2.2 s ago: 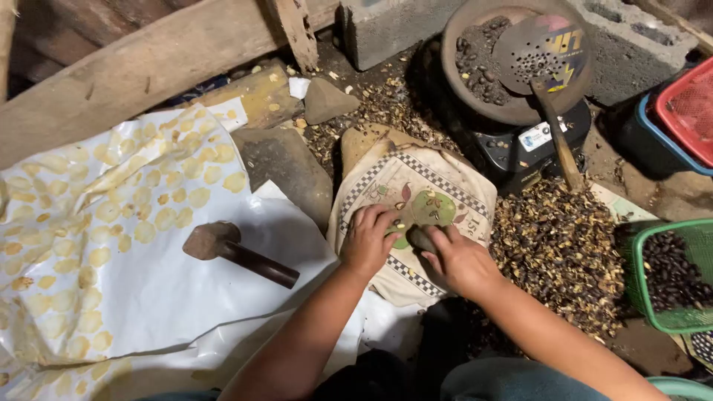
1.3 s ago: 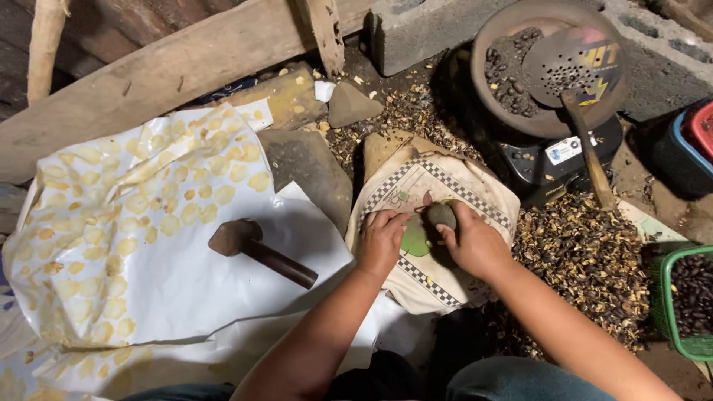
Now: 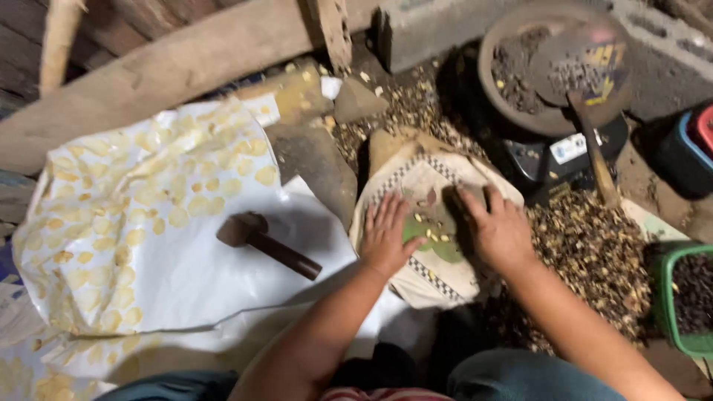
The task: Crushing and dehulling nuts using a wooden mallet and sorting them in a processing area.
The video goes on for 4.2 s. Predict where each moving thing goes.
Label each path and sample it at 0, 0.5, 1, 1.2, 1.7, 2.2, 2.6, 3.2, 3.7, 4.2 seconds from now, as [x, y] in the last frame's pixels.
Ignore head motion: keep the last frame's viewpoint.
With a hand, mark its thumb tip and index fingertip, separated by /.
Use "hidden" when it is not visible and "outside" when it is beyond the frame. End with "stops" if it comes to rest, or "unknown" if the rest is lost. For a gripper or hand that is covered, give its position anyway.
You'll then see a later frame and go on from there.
rounded grey stone: [466, 202] [482, 200] stops
dark brown mallet: [260, 241] [260, 241] [260, 241] [260, 241] [260, 241] [260, 241] [262, 243] [279, 169] [267, 192] [260, 190]
handful of pale shelled kernels: [435, 232] [435, 232] [435, 232] [424, 221] [428, 256] [236, 196] hidden hidden hidden hidden
left hand: [423, 243]/[406, 205] [381, 223]/[391, 214] [414, 223]/[417, 217] [429, 215]/[431, 212] [426, 235]/[438, 237] [247, 176]/[256, 169] [223, 225]/[226, 211] [252, 202]/[255, 201] [215, 238]/[209, 228] [245, 227]/[241, 224]
right hand: [466, 229]/[461, 193] [444, 248]/[445, 236] [462, 268]/[452, 262] [441, 291]/[437, 283] [450, 267]/[439, 253] [349, 245]/[329, 230] [262, 258]/[276, 240] [274, 191]/[284, 191] [265, 206]/[287, 192] [262, 208]/[281, 196]

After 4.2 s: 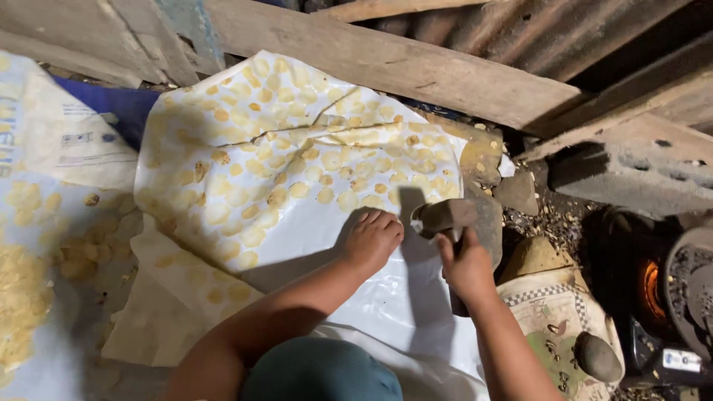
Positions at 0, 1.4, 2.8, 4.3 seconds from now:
dark brown mallet: [450, 225] [472, 223] [412, 235] [439, 194]
left hand: [400, 240]/[398, 234] [388, 235]/[384, 228] [345, 242]/[360, 227] [365, 222]/[360, 214]
right hand: [440, 240]/[458, 240] [446, 245]/[461, 254] [409, 251]/[428, 247] [416, 218]/[429, 215]

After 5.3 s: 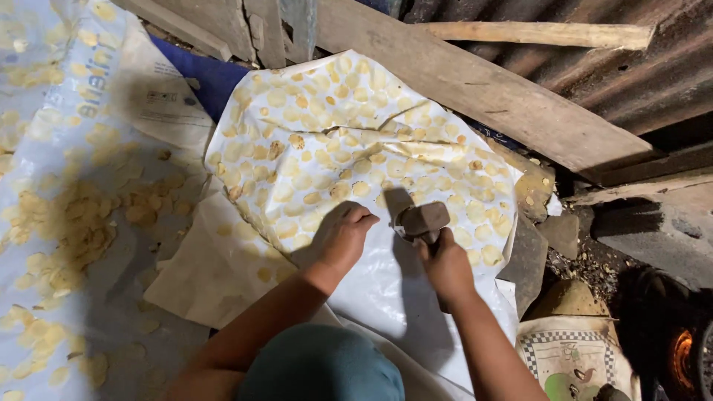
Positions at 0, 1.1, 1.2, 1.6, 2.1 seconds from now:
dark brown mallet: [426, 225] [417, 227] [412, 235] [433, 216] [434, 298]
left hand: [364, 230]/[377, 221] [366, 223]/[371, 205] stops
right hand: [420, 244]/[440, 240] [409, 243]/[432, 236] [407, 252]/[429, 245] [418, 239]/[441, 234] [425, 313]/[445, 307]

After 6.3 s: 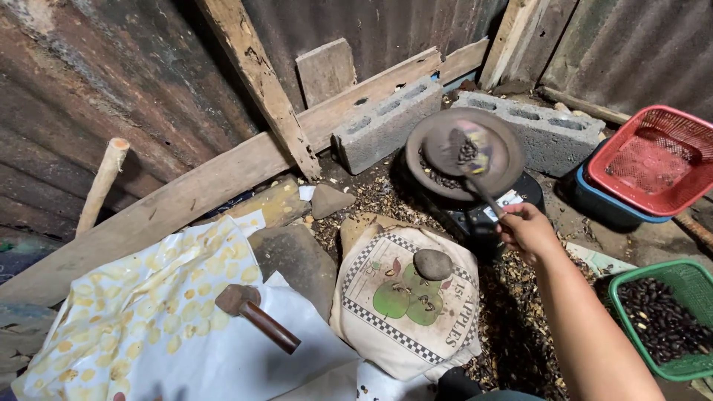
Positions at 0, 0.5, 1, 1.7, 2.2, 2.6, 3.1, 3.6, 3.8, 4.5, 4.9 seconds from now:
rounded grey stone: [432, 264] [432, 264] [432, 264] [432, 264] [432, 264] [432, 264] [432, 264] [432, 264] [432, 264] [430, 295] [419, 291]
perforated skimmer with wooden handle: [470, 178] [469, 185] [473, 181] [491, 149] [510, 143] [468, 180] [489, 168] [465, 184] stops
handful of roasted nuts: hidden hidden hidden [475, 138] [444, 179] [444, 180] [396, 291] [349, 317] [361, 312] [397, 299] [384, 293]
right hand: [502, 216]/[504, 212] [503, 226]/[505, 221] [505, 227]/[508, 222] [524, 220]/[532, 209] [527, 207]/[536, 195] [496, 219]/[501, 215] [513, 223]/[521, 214] [391, 302]/[383, 287] [439, 298]/[441, 279] [425, 305]/[432, 281] [411, 299]/[417, 278]

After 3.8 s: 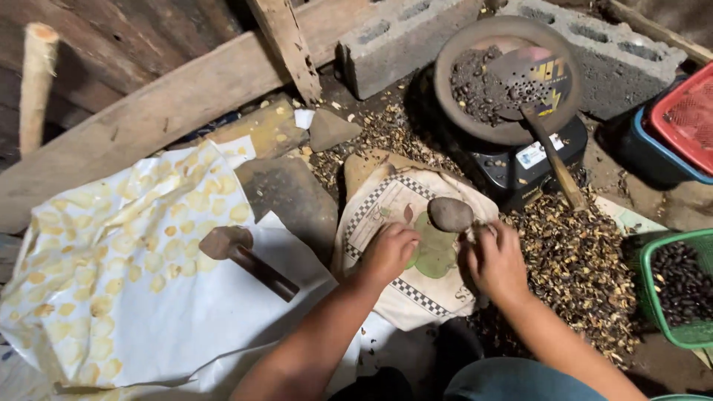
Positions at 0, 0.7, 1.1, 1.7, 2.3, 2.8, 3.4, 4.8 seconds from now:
rounded grey stone: [450, 214] [451, 243] [439, 238] [419, 236] [421, 240] [427, 228] [412, 230] [409, 234]
handful of roasted nuts: [374, 255] [413, 243] [399, 236] [400, 238] [400, 241] [395, 238] hidden hidden
left hand: [414, 245]/[416, 239] [421, 252]/[420, 241] [404, 243]/[405, 230] [403, 244]/[405, 232] [403, 240]/[403, 231] [397, 243]/[398, 233] [397, 242]/[397, 228] [394, 241]/[392, 230]
right hand: [466, 250]/[472, 231] [448, 256]/[460, 230] [434, 248]/[443, 225] [419, 250]/[422, 224] [420, 252]/[430, 232] [423, 240]/[430, 217] [416, 244]/[422, 217] [409, 249]/[410, 224]

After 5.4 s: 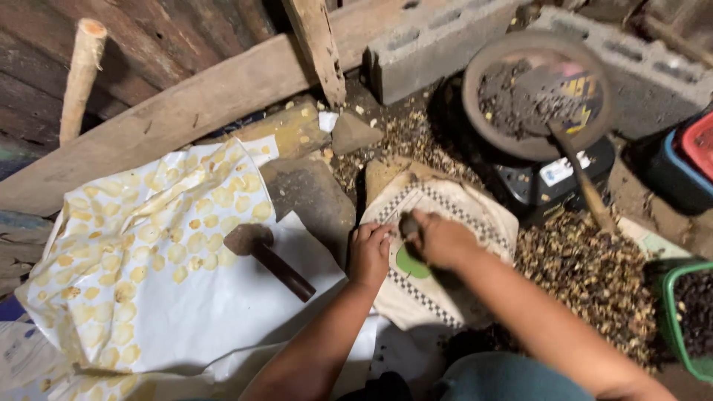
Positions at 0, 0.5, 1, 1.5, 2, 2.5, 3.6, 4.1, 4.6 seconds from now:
rounded grey stone: [410, 226] [475, 238] [449, 240] [449, 243] [482, 240] stops
handful of roasted nuts: hidden [436, 253] [436, 253] [436, 253] [436, 253] [436, 253] [435, 242] [410, 242] [364, 246]
left hand: [391, 241]/[393, 227] [444, 248]/[440, 239] [441, 281]/[416, 231] [438, 279]/[418, 232] [413, 273]/[395, 233] [418, 268]/[403, 228] [421, 242]/[431, 235] [401, 231]/[414, 234] [371, 220]/[383, 224]
right hand: [411, 240]/[416, 223] [475, 248]/[490, 229] [451, 253]/[458, 228] [453, 254]/[463, 236] [455, 284]/[451, 276] [478, 207]/[481, 200] [435, 260]/[435, 249] [436, 253]/[439, 246] [426, 225]/[421, 211]

